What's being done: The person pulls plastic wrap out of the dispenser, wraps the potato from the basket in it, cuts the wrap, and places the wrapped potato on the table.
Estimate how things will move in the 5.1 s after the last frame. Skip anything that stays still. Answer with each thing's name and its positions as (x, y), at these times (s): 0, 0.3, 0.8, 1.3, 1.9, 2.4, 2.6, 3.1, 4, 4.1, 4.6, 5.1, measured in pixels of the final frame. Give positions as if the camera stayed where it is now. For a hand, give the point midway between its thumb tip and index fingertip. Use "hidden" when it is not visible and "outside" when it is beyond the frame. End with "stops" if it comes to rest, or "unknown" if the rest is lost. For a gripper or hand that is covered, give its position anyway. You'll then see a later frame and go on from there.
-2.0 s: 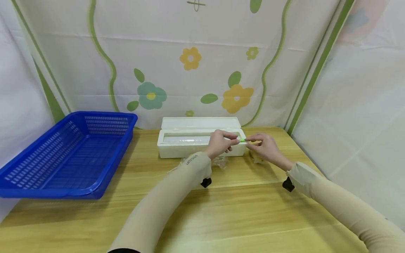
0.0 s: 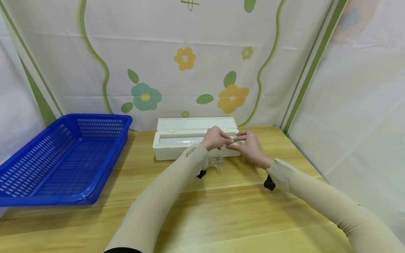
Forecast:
green slide cutter: (233, 141) (232, 140) (232, 141) (229, 141) (220, 141) (190, 142) (185, 142) (178, 142) (163, 143) (163, 143) (160, 144) hidden
left hand: (233, 142) (232, 142) (232, 142) (230, 143) (220, 142) (190, 142) (184, 143) (177, 143) (161, 144) stops

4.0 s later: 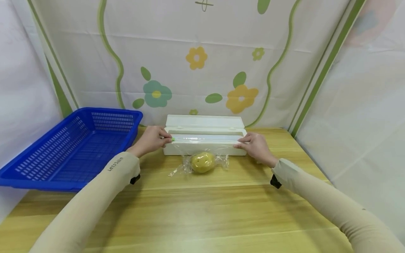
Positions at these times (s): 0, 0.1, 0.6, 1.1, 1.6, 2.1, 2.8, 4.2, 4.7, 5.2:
left hand: (171, 141) (170, 141) (167, 141) (169, 140) (180, 142) (177, 145) (175, 157) (180, 161) (195, 159) (198, 163)
right hand: (237, 145) (237, 145) (237, 146) (236, 145) (236, 144) (236, 148) (234, 156) (224, 167) (212, 152) (207, 156)

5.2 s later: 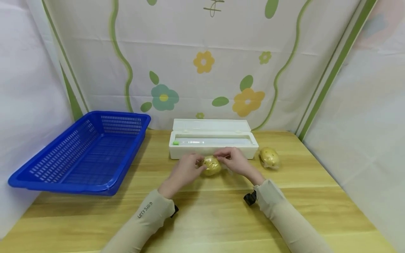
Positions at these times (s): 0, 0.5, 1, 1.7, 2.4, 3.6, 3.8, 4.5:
left hand: (206, 166) (206, 165) (212, 171) (212, 173) (208, 172) (207, 185) (211, 182) (214, 174)
right hand: (215, 159) (214, 163) (214, 171) (214, 172) (227, 179) (217, 178) (218, 175) (212, 170)

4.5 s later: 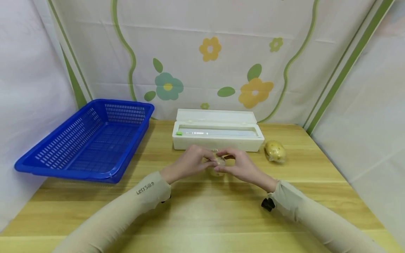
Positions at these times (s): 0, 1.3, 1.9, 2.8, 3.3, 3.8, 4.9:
left hand: (217, 166) (218, 172) (215, 171) (212, 167) (212, 172) stops
right hand: (216, 163) (222, 166) (223, 166) (220, 163) (220, 169) (221, 184) (220, 172)

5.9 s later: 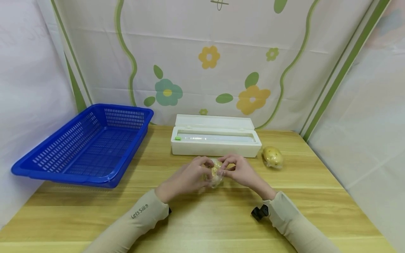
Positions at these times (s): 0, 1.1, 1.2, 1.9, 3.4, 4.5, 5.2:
left hand: (211, 185) (208, 180) (209, 179) (212, 181) (208, 176) (214, 175) (215, 168)
right hand: (220, 174) (211, 176) (211, 172) (212, 166) (215, 175) (219, 168) (223, 174)

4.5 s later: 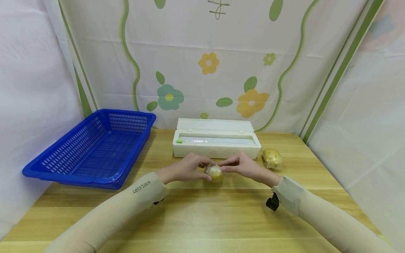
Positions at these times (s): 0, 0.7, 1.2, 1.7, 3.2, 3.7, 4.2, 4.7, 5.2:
potato in plastic wrap: (215, 173) (217, 179) (215, 177) (215, 177) (261, 167) (289, 146) (294, 152) (291, 158) (295, 159)
left hand: (215, 175) (215, 169) (217, 182) (216, 183) (211, 176) (209, 176) (209, 176) (208, 178) (207, 179)
right hand: (220, 169) (223, 175) (215, 181) (215, 178) (263, 168) (293, 147) (297, 153) (295, 157) (299, 158)

